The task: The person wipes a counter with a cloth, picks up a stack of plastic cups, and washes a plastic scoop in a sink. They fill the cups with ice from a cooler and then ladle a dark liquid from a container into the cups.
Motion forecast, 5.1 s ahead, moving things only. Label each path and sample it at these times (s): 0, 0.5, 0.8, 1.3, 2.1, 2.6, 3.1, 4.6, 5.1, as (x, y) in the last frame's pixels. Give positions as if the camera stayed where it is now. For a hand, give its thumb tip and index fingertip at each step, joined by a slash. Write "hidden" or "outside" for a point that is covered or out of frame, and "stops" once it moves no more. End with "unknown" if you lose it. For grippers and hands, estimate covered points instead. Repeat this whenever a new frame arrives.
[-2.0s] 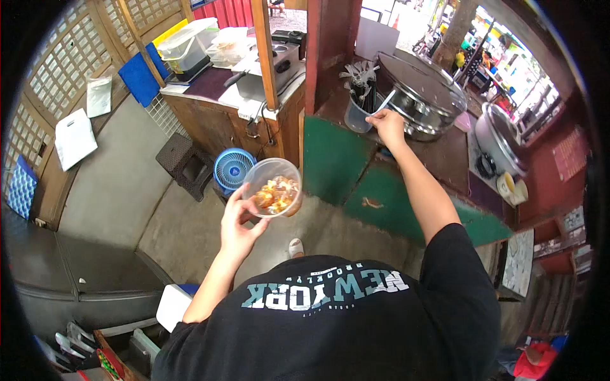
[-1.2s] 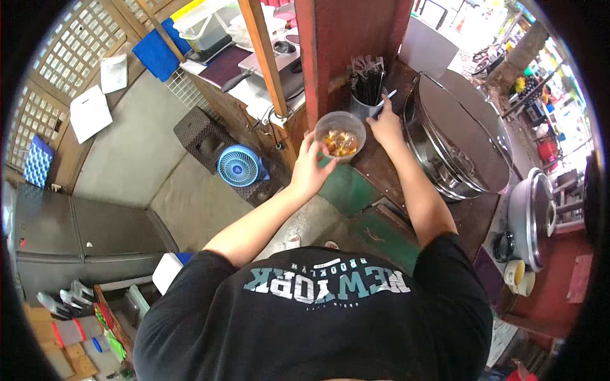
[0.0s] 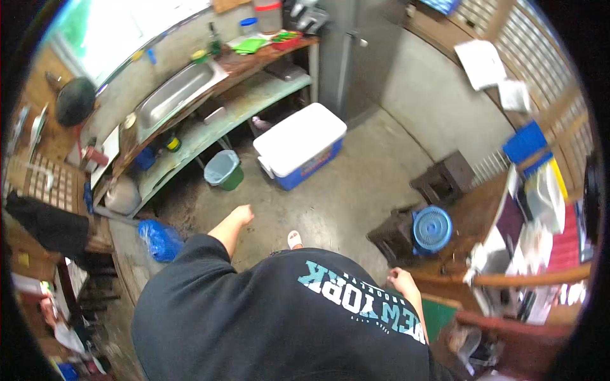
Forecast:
dark purple cloth: outside outside outside outside outside outside outside (151, 170) (115, 127)
left hand: (253, 215)/(249, 213) (223, 235)/(221, 235) (223, 215)/(220, 217) (193, 225)/(189, 229) (210, 285)/(213, 294) (290, 359)/(293, 362) outside (126, 149)/(128, 152) (106, 126)/(103, 125)
right hand: (388, 279)/(393, 273) (368, 205)/(369, 201) (346, 140)/(346, 137) (266, 104)/(265, 101) (177, 142)/(172, 145) (190, 189)/(188, 190) (208, 247)/(207, 245) (143, 170)/(135, 162) (122, 128)/(123, 122)

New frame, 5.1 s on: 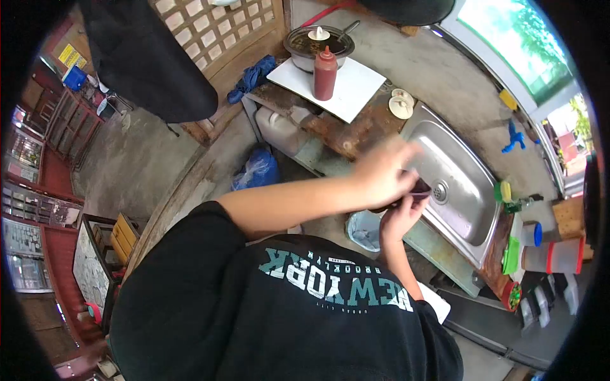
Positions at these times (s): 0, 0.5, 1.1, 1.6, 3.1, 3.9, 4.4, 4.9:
dark purple cloth: (412, 191) (338, 116) (343, 83) (362, 71) (218, 226) outside outside outside
red squeeze bottle: (324, 75) (322, 72) (283, 105) (286, 103) hidden hidden hidden hidden
left hand: (414, 176)/(413, 154) (332, 77)/(309, 59) (293, 106)/(269, 86) (297, 103)/(270, 86) (207, 272)/(202, 274) outside outside outside
right hand: (408, 190)/(419, 183) (344, 114)/(340, 104) (346, 86)/(353, 74) (364, 73)/(372, 66) (202, 250)/(195, 246) outside outside outside

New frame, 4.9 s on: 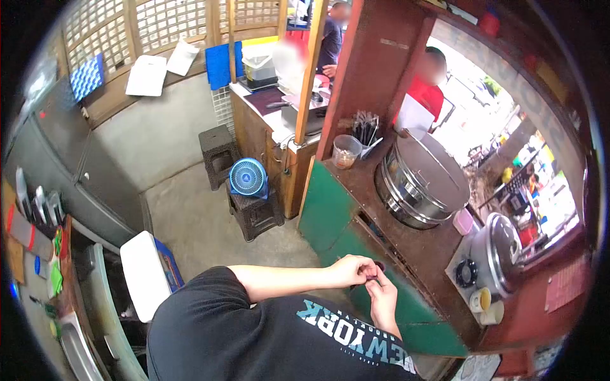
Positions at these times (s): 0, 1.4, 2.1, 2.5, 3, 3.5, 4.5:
dark purple cloth: (374, 271) (416, 288) (404, 284) (414, 294) (405, 295) (424, 287) (437, 265)
left hand: (366, 278)/(371, 273) (414, 276)/(425, 267) (412, 276)/(423, 261) (418, 283)/(429, 267) (417, 290)/(426, 277) (434, 270)/(447, 253) (385, 245)/(388, 240)
right hand: (369, 285)/(374, 268) (418, 297)/(418, 291) (498, 302)/(505, 289) (422, 284)/(427, 281) (418, 290)/(423, 291) (430, 297)/(439, 285) (449, 274)/(454, 248)

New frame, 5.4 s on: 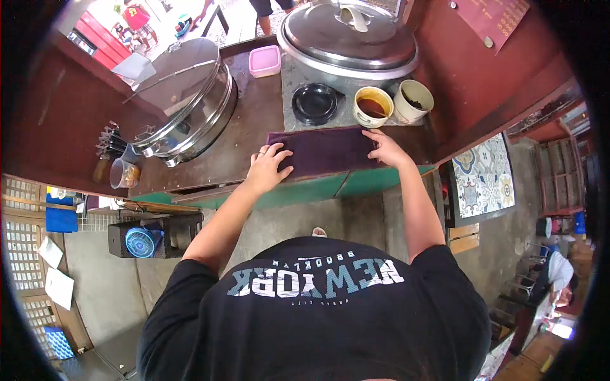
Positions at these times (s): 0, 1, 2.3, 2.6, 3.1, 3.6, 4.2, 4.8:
dark purple cloth: (326, 151) (345, 151) hidden hidden hidden (328, 153) stops
left hand: (290, 170)/(289, 154) (296, 179)/(305, 166) (382, 251)/(383, 245) (413, 244)/(415, 241) (399, 309)/(396, 312) (218, 367)/(216, 366) (164, 340)/(162, 338) (176, 310)/(173, 306)
right hand: (371, 157)/(363, 132) (383, 168)/(398, 155) (350, 347)/(351, 348) (341, 346)/(345, 348) (268, 334)/(266, 332) (181, 301)/(179, 297) (236, 240)/(239, 232) (222, 152)/(245, 136)

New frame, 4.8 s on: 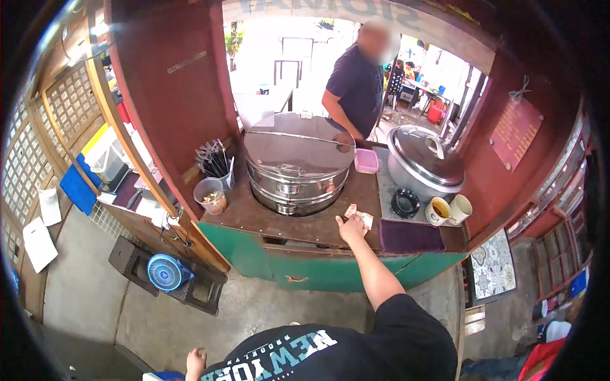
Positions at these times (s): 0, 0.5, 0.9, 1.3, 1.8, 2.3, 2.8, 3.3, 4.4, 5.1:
reddish banknote: (359, 217) (300, 234) (232, 258) (174, 253) (152, 278) (126, 278) (132, 280) (138, 281) hidden hidden
green cabinet door: (329, 272) (329, 272) (320, 272) (327, 274) (326, 277) (334, 274) (334, 274) (332, 273) (354, 329) (331, 306)
left hand: (205, 356)/(201, 351) (250, 271)/(248, 263) (239, 247)/(239, 248) (177, 250)/(179, 243) (151, 276)/(151, 275) (124, 271)/(128, 271) (106, 289)/(108, 294) (139, 277)/(141, 277) (373, 265)/(378, 253) (154, 332)/(154, 331)
right hand: (338, 218)/(356, 212) (309, 254)/(308, 238) (270, 255)/(273, 248) (271, 257)/(271, 242) (267, 269)/(269, 253) (265, 320)/(268, 318) (211, 321)/(216, 322) (259, 249)/(268, 236) (318, 370)/(335, 369) (272, 312)/(287, 304)

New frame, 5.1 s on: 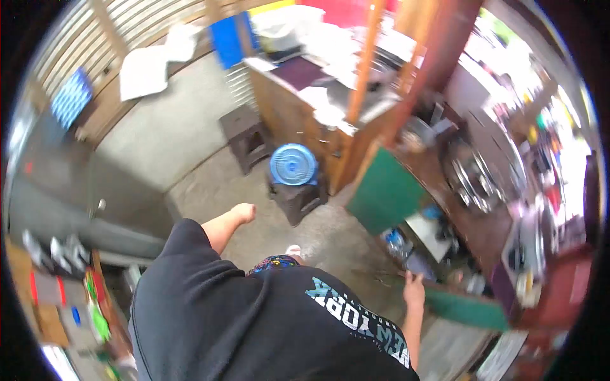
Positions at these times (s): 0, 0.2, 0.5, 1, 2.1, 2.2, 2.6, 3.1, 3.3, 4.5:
stack of clear plastic cups: (59, 252) (59, 252) (59, 252) (59, 252) (51, 232) (53, 231) (71, 249) (67, 257) (66, 257) (66, 252)
left hand: (252, 216)/(250, 215) (196, 253)/(193, 253) (185, 291)/(185, 293) (182, 313)/(185, 315) (119, 292)/(120, 292) (97, 284)/(96, 287) (76, 262)/(62, 279) (66, 282)/(62, 283) (67, 283)/(62, 281) (64, 269)/(60, 269)
right hand: (409, 273)/(418, 273) (402, 231)/(403, 236) (257, 195)/(263, 188) (76, 234)/(71, 234) (48, 219)/(42, 213) (48, 209)/(45, 205) (55, 222)/(58, 236) (48, 236)/(51, 254) (45, 235)/(49, 256) (45, 230)/(48, 255)

